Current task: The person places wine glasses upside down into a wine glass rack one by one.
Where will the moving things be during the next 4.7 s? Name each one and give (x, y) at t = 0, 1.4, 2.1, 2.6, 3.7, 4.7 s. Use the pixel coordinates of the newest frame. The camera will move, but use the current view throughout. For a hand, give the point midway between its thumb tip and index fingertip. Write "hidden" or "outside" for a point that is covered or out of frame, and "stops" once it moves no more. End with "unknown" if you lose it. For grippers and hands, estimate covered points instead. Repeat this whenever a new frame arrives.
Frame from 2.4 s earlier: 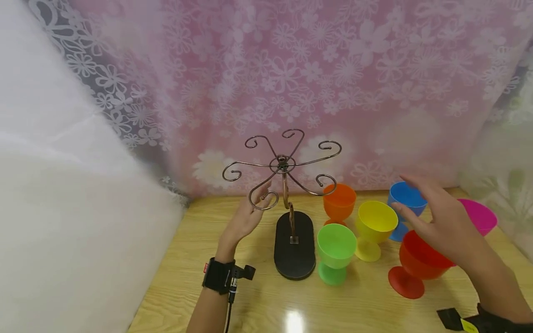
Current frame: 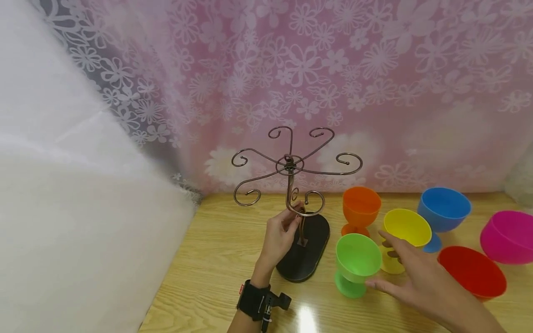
green plastic wine glass: (356, 264) (376, 242) (371, 242) (365, 240) (363, 246) (369, 259)
left hand: (306, 211) (297, 226) (346, 241) (356, 235) (354, 236) (365, 262)
right hand: (374, 254) (392, 246) (396, 252) (382, 255) (369, 250) (363, 266)

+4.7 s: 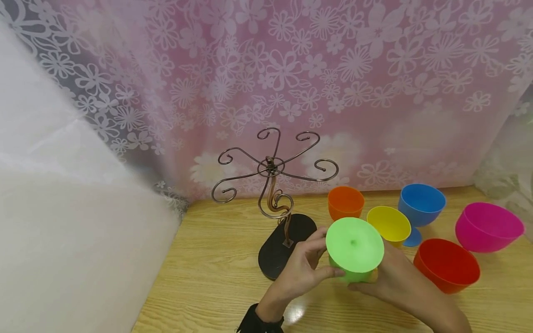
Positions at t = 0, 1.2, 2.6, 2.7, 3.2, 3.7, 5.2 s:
metal wine glass rack with black base: (274, 200) (274, 200) (292, 197) (291, 198) (289, 201) (292, 203) (275, 198)
green plastic wine glass: (354, 254) (345, 232) (310, 244) (311, 246) (319, 240) (316, 244) (252, 224)
left hand: (350, 257) (292, 218) (301, 228) (302, 227) (302, 219) (302, 220) (290, 216)
right hand: (349, 261) (347, 244) (326, 253) (326, 255) (330, 250) (322, 249) (452, 250)

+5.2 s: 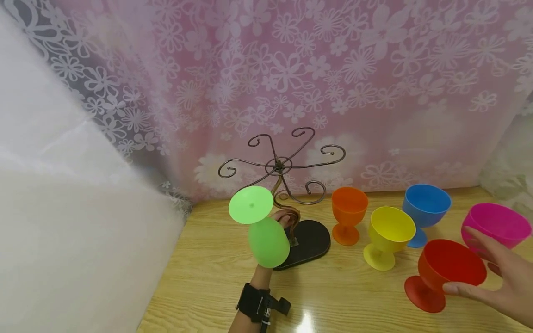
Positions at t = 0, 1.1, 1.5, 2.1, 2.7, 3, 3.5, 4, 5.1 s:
red plastic wine glass: (445, 272) (421, 276) (404, 261) (384, 243) (359, 242) (355, 237) (349, 237) (353, 242) (354, 250)
left hand: (293, 217) (287, 223) (294, 235) (329, 256) (350, 248) (347, 238) (341, 232) (341, 232) (352, 249)
right hand: (458, 252) (431, 270) (419, 259) (410, 246) (383, 247) (376, 244) (373, 236) (366, 242) (361, 257)

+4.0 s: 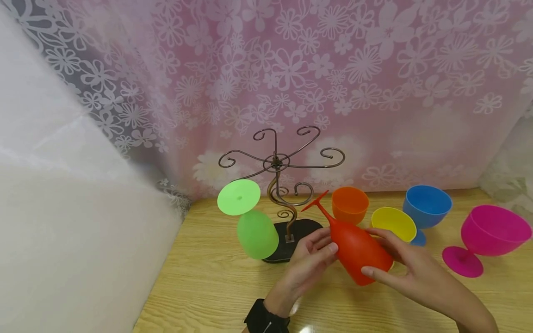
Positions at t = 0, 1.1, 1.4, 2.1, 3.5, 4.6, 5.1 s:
red plastic wine glass: (354, 247) (356, 256) (357, 256) (358, 255) (364, 248) (348, 242) (335, 241)
left hand: (342, 235) (352, 254) (354, 256) (352, 256) (292, 227) (289, 218) (293, 218)
right hand: (366, 246) (361, 262) (359, 265) (356, 263) (358, 257) (349, 252) (338, 251)

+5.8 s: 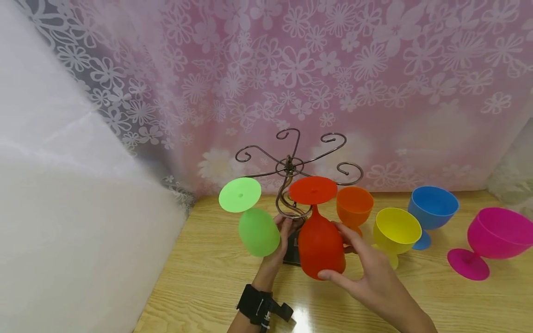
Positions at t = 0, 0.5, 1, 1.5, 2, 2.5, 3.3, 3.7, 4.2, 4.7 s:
red plastic wine glass: (320, 236) (305, 238) (307, 239) (310, 231) (308, 233) (278, 232) stops
right hand: (329, 245) (316, 249) (317, 248) (320, 240) (319, 241) (367, 219) (425, 217) (415, 226) (406, 226) (399, 225)

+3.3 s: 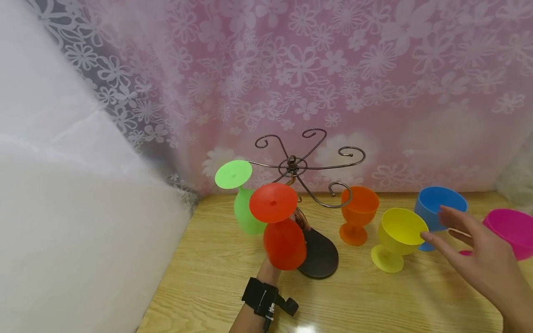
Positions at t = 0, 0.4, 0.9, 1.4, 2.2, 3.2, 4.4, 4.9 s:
yellow plastic wine glass: (400, 238) (400, 238) (400, 238) (400, 237) (387, 243) (364, 242) (356, 243) (359, 246)
right hand: (433, 220) (422, 229) (413, 229) (405, 227) (391, 239) (376, 245) (371, 245) (370, 249)

